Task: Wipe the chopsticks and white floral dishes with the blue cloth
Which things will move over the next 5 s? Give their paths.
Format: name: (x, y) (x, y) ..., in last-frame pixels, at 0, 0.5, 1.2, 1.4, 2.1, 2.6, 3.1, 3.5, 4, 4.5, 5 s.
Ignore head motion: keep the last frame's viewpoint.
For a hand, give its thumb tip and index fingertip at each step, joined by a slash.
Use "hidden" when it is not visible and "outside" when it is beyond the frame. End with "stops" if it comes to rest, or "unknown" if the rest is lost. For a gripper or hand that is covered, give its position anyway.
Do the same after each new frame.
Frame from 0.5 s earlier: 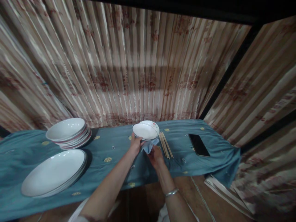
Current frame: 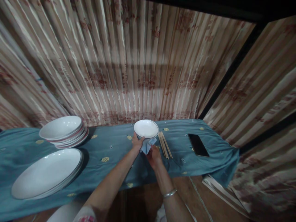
blue cloth: (148, 146) (135, 152) (108, 164) (93, 173) (68, 197) (71, 196) (68, 201) (82, 198) (125, 165) (124, 164) (122, 155)
white shallow dish: (48, 173) (48, 173) (48, 173) (48, 173) (41, 177) (36, 178) (35, 181) (52, 176) (100, 160) (113, 164) (112, 166)
right hand: (149, 144)/(148, 143) (135, 149)/(134, 149) (110, 161)/(109, 161) (95, 167)/(94, 163) (67, 189)/(74, 168) (70, 190)/(80, 166) (67, 193)/(75, 170) (80, 188)/(81, 172) (125, 163)/(126, 153) (128, 165)/(126, 162) (123, 151)/(124, 148)

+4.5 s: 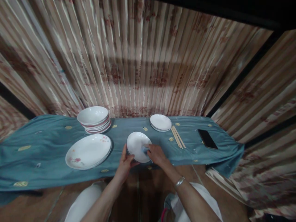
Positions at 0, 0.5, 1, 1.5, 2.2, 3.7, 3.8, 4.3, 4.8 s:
blue cloth: (145, 149) (142, 142) (128, 149) (139, 164) (142, 145) (148, 142) (147, 141) (137, 134) (132, 146)
left hand: (135, 154)/(126, 144) (137, 157)/(126, 146) (133, 159)/(125, 147) (130, 161)/(124, 147) (132, 159)/(125, 146) (136, 155)/(128, 143) stops
right hand: (149, 150)/(146, 148) (143, 139)/(143, 136) (128, 144)/(125, 144) (135, 162)/(132, 163) (144, 144)/(141, 143) (150, 143)/(147, 143) (149, 140)/(146, 140) (139, 137)/(137, 130) (132, 145)/(128, 143)

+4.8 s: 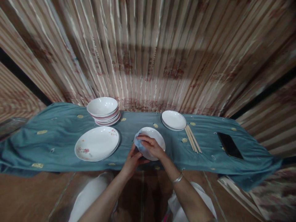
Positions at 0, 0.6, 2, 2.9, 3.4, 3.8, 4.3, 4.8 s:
blue cloth: (140, 143) (151, 157) (146, 132) (152, 153) (158, 141) (154, 135) (144, 137) (148, 149)
right hand: (141, 142)/(136, 139) (150, 158)/(148, 158) (147, 140)/(143, 130) (157, 158)/(151, 160) (162, 146)/(156, 145) (155, 140)/(150, 135) (146, 143)/(140, 138) (152, 156)/(147, 158)

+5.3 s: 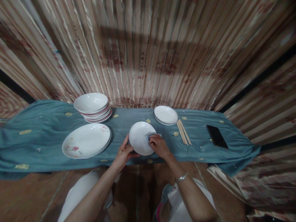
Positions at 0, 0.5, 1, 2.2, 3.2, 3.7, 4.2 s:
blue cloth: (152, 137) (147, 127) (136, 126) (138, 153) (151, 135) (139, 132) (137, 151)
right hand: (152, 143)/(149, 145) (149, 131)/(144, 128) (139, 127)/(133, 124) (140, 153)/(136, 156) (152, 138)/(147, 136) (139, 139)/(134, 134) (136, 159)/(132, 152)

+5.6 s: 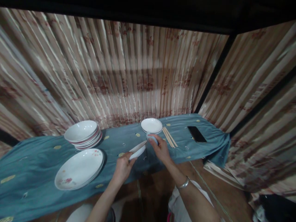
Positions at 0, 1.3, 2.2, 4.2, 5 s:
blue cloth: (153, 139) (135, 147) (128, 152) (122, 156) (131, 142)
white shallow dish: (138, 150) (127, 155) (128, 154) hidden (127, 156)
left hand: (136, 157)/(136, 159) (122, 147)/(121, 148) (120, 147)/(120, 149) unknown
right hand: (149, 140)/(147, 137) (137, 147)/(135, 141) (126, 164)/(121, 153) (125, 168)/(117, 157) (131, 141)/(129, 138)

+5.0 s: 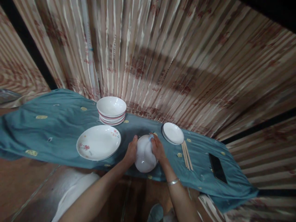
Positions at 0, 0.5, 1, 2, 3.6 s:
blue cloth: (151, 139) (154, 148) (153, 157) (140, 144) (158, 147)
white shallow dish: (146, 154) (145, 154) (145, 150) (146, 148) (148, 150)
right hand: (152, 138)/(149, 134) (155, 150)/(156, 143) (148, 164)/(155, 154) (139, 160)/(133, 146) (157, 149)/(158, 143)

